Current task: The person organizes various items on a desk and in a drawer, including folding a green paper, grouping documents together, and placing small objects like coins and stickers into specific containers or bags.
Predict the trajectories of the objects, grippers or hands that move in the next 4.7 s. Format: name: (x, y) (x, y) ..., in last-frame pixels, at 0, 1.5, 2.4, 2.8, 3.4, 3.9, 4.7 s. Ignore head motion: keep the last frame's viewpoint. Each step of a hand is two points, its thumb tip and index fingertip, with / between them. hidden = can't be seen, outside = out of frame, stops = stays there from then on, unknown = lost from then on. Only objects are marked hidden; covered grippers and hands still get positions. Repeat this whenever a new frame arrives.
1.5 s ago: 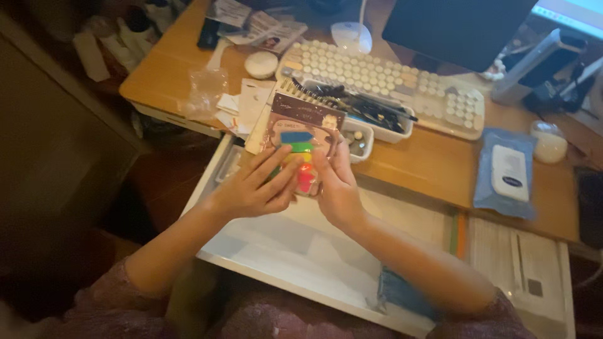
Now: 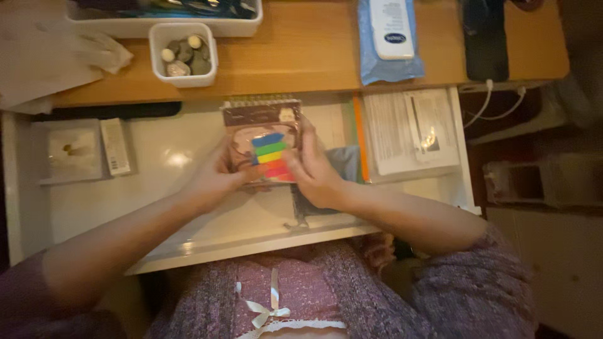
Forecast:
small spiral desk calendar: (262, 127) (207, 95) (246, 121) (248, 120) (238, 117) (272, 156) (317, 117)
pink and brown sticky note pack: (264, 143) (218, 113) (252, 136) (261, 137) (269, 139) (295, 164) (347, 166)
rainbow index tabs: (272, 157) (248, 133) (274, 155) (283, 155) (292, 157) (321, 175) (363, 177)
gray drawstring pouch: (327, 184) (288, 185) (287, 194) stops
left hand: (263, 170)/(258, 130) (234, 153)/(220, 114) (260, 169)/(248, 131) (253, 157)/(245, 128) (255, 159)/(242, 127) (262, 162)/(276, 156) (302, 135)/(295, 114)
right hand: (288, 152)/(295, 111) (301, 159)/(291, 119) (291, 168)/(290, 130) (288, 168)/(287, 138) (293, 169)/(287, 142) (324, 184)/(314, 165) (367, 188)/(357, 167)

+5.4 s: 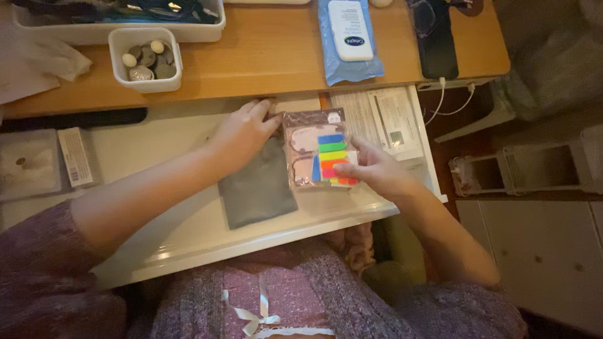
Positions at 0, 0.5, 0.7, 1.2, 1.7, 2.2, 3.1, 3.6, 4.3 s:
pink and brown sticky note pack: (316, 149) (298, 119) (295, 119) (295, 117) (296, 130) (300, 127) (302, 182) stops
rainbow index tabs: (333, 159) (317, 130) (312, 121) (313, 119) (324, 133) (328, 129) (325, 178) (311, 189) (322, 182)
gray drawstring pouch: (256, 186) (256, 186) (256, 186) (256, 186) (251, 174) (238, 175) (234, 167) stops
left hand: (265, 133)/(276, 117) (288, 166)/(300, 136) (284, 154)/(293, 122) (274, 148)/(288, 119) (270, 220)/(284, 185) (264, 218)/(253, 190) (288, 226)/(298, 189) (285, 213)/(295, 185) (282, 223)/(302, 200)
right hand: (335, 169)/(332, 145) (318, 132)/(313, 120) (313, 126)/(320, 108) (322, 127)/(331, 99) (334, 144)/(332, 126) (337, 139)/(340, 121) (338, 188)/(338, 157) (327, 200)/(318, 162) (340, 188)/(337, 169)

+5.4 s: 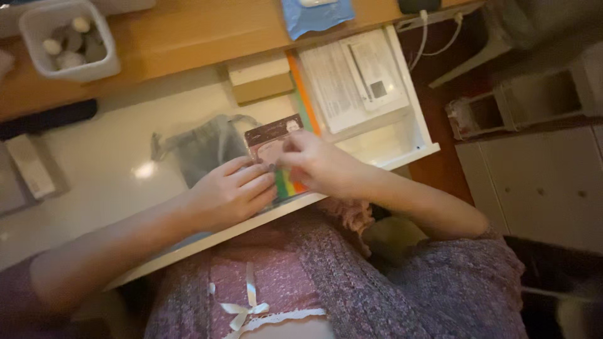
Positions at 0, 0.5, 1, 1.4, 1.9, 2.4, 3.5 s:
rainbow index tabs: (289, 181) (329, 145) (376, 154) (375, 150) (367, 153) (360, 156) (360, 156)
left hand: (260, 205)/(270, 190) (268, 199)/(285, 176) (264, 198)/(282, 174) (263, 199)/(281, 175) (268, 207)/(284, 179) (268, 207)/(283, 178) (229, 203)/(245, 184)
right hand: (293, 176)/(277, 167) (339, 140)/(337, 131) (387, 150)/(376, 138) (389, 151)/(389, 139) (352, 154)/(342, 119) (343, 144)/(331, 114) (299, 143)/(285, 115)

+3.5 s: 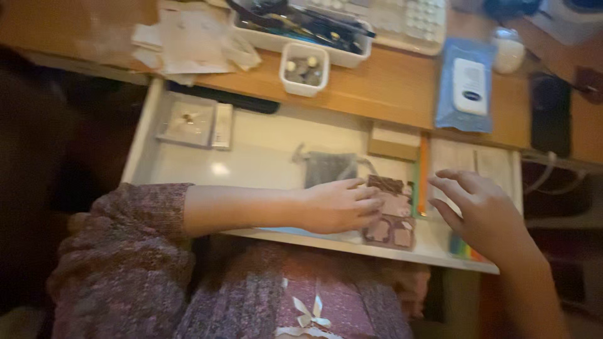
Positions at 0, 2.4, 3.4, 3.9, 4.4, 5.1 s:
pink and brown sticky note pack: (389, 212) (408, 212) (404, 206) (402, 205) (427, 214) (424, 220)
stack of documents in zip sleeve: (464, 174) (464, 174) (464, 174) (462, 165) (461, 170) (455, 165)
left hand: (351, 226)/(370, 217) (315, 149)/(332, 126) (363, 223)/(400, 206) (377, 232)/(403, 229) (398, 233)/(425, 232) (384, 234)/(403, 229)
right hand: (434, 203)/(434, 179) (471, 232)/(476, 229) (443, 204)/(417, 183) (443, 208)/(418, 194) (446, 217)/(426, 187) (432, 211)/(417, 189)

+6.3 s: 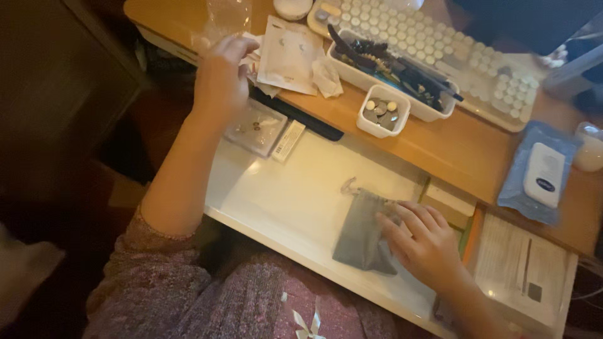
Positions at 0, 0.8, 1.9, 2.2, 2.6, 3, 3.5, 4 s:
flat peach packet: (289, 56) (282, 50) (287, 57) (279, 65) (289, 58) (287, 61) (289, 39) outside
left hand: (242, 68)/(253, 43) (259, 83)/(271, 77) (255, 91)/(267, 82) (252, 89)/(254, 86) (271, 104)/(269, 94) (239, 72)/(243, 59) (278, 115)/(275, 82) (281, 71)/(279, 53)
right hand: (388, 231)/(383, 214) (365, 239)/(353, 218) (367, 239)/(356, 219) (374, 244)/(358, 222) (351, 196)/(346, 170) (294, 106)/(294, 69) (307, 80)/(307, 61) (323, 62)/(325, 46)

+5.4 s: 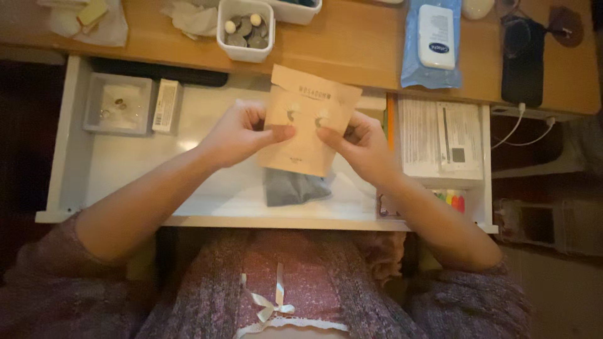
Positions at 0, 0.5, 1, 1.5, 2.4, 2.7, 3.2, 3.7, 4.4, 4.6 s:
gray drawstring pouch: (294, 186) (294, 186) (294, 186) (289, 156) (303, 164) (299, 168) (280, 127) (250, 123) (221, 83) (221, 83)
flat peach packet: (307, 121) (296, 152) (389, 93) (349, 169) (344, 189) stops
left hand: (291, 134)/(294, 131) (291, 137)/(294, 93) (297, 150)/(299, 110) (272, 156)/(286, 128) (298, 165)/(307, 137) (288, 165)/(290, 149) (239, 144)/(246, 109) (224, 134)/(229, 105) outside outside
right hand: (324, 134)/(319, 120) (307, 157)/(303, 144) (402, 84)/(424, 56) (355, 160)/(355, 130) (320, 154)/(311, 125) (309, 165)/(305, 144) (293, 110)/(295, 102) (273, 115)/(268, 97) outside outside

